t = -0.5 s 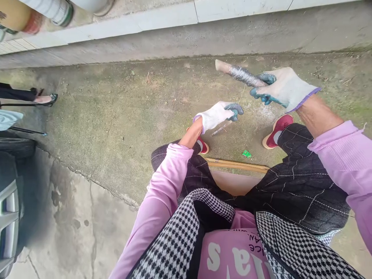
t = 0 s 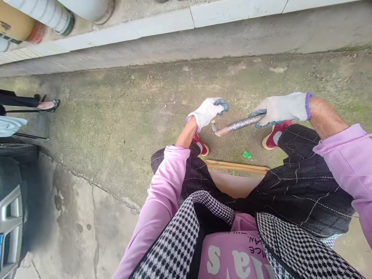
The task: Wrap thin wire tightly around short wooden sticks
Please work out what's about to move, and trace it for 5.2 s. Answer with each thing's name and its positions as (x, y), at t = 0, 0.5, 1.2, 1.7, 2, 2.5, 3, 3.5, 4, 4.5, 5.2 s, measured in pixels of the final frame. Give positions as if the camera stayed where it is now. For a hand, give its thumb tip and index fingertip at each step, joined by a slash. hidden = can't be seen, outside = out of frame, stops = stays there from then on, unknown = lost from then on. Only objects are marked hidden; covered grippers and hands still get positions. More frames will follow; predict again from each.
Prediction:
thick wooden stick wound with silver wire: (242, 124) (237, 87) (231, 88) (239, 83) (243, 101) (248, 111) (238, 81) (245, 109) (234, 87) (245, 113) (241, 89)
thin wooden stick with some wire: (214, 126) (227, 127) (224, 122) (227, 124) (230, 132) (218, 135) (225, 129) (233, 126) (229, 131) (233, 126) (233, 128)
left hand: (224, 111)/(227, 111) (234, 104)/(235, 96) (230, 93)/(228, 84) (238, 108)/(239, 107) (233, 108)/(233, 106) (234, 101)/(229, 102) (238, 105)/(236, 105) (229, 108)/(228, 107) (239, 110)/(240, 112) (226, 108)/(227, 108) (238, 115)/(237, 116)
right hand: (255, 128)/(259, 124) (244, 102)/(244, 100) (227, 104)/(233, 101) (250, 94)/(255, 92) (260, 105)/(260, 104) (261, 113)/(266, 113) (247, 101)/(247, 99) (259, 112)/(260, 110) (242, 106)/(244, 101) (260, 115)/(260, 116) (254, 98)/(254, 98)

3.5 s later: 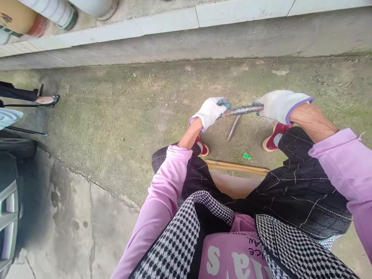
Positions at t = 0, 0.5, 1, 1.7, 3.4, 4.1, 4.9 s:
thick wooden stick wound with silver wire: (245, 110) (235, 88) (245, 114) (242, 91) (247, 111) (239, 81) (236, 63)
thin wooden stick with some wire: (234, 127) (229, 132) (233, 127) (234, 129) (221, 126) (220, 124) (214, 119)
left hand: (230, 109)/(229, 108) (240, 111)/(240, 113) (227, 109)/(228, 109) (239, 116)/(238, 117) (231, 104)/(229, 105) (239, 96)/(238, 100) (240, 72)/(235, 80)
right hand: (260, 113)/(261, 112) (243, 107)/(245, 102) (260, 116)/(260, 118) (255, 100)/(255, 100) (260, 114)/(264, 113) (240, 99)/(243, 95) (236, 85)/(241, 80)

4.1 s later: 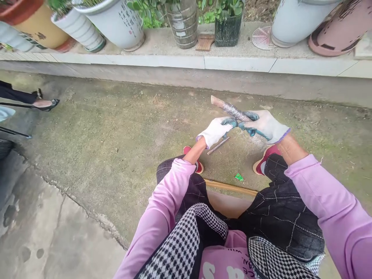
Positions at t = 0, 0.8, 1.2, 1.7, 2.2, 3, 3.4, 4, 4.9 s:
thick wooden stick wound with silver wire: (235, 113) (233, 101) (240, 104) (253, 86) (258, 84) (258, 85) (257, 86) (252, 85) (254, 87)
thin wooden stick with some wire: (218, 146) (213, 141) (213, 141) (215, 137) (218, 131) hidden hidden (220, 129) (223, 129)
left hand: (235, 124)/(234, 127) (236, 106)/(232, 112) (235, 116)/(238, 117) (233, 110)/(238, 108) (233, 110)/(237, 104) (232, 109)/(232, 98) (231, 108)/(233, 102) (229, 107)/(232, 103) (230, 111)/(231, 111)
right hand: (236, 127)/(238, 124) (233, 117)/(236, 113) (240, 117)/(237, 104) (249, 107)/(253, 99) (251, 104)/(253, 94) (251, 107)/(255, 97) (251, 107)/(254, 97) (246, 107)/(252, 98) (246, 107)/(254, 100)

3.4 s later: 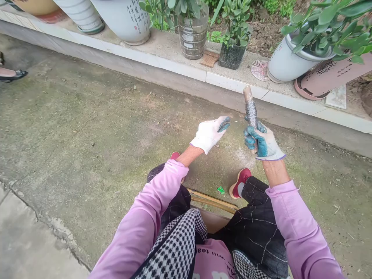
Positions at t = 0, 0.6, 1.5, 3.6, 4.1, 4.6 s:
thick wooden stick wound with silver wire: (251, 114) (247, 112) (248, 115) (229, 147) (240, 124) (226, 149)
left hand: (225, 127)/(227, 121) (223, 125)/(226, 122) (223, 129)/(224, 130) (225, 140)/(226, 140) (224, 149)/(230, 149) (221, 131)/(222, 132)
right hand: (243, 132)/(247, 123) (239, 131)/(245, 123) (240, 132)/(247, 125) (233, 159)/(230, 149) (236, 136)/(237, 125) (233, 157)/(228, 145)

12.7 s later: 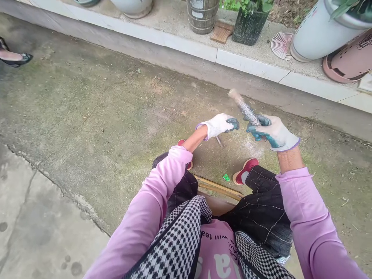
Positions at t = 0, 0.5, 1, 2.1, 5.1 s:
thick wooden stick wound with silver wire: (248, 112) (248, 117) (236, 135) (234, 137) (243, 126)
left hand: (231, 128)/(237, 130) (229, 124)/(231, 126) (227, 127)/(231, 128) unknown
right hand: (245, 132)/(248, 126) (253, 128)/(251, 124) (244, 148)/(241, 144) (242, 149)/(238, 144) (241, 140)/(243, 135)

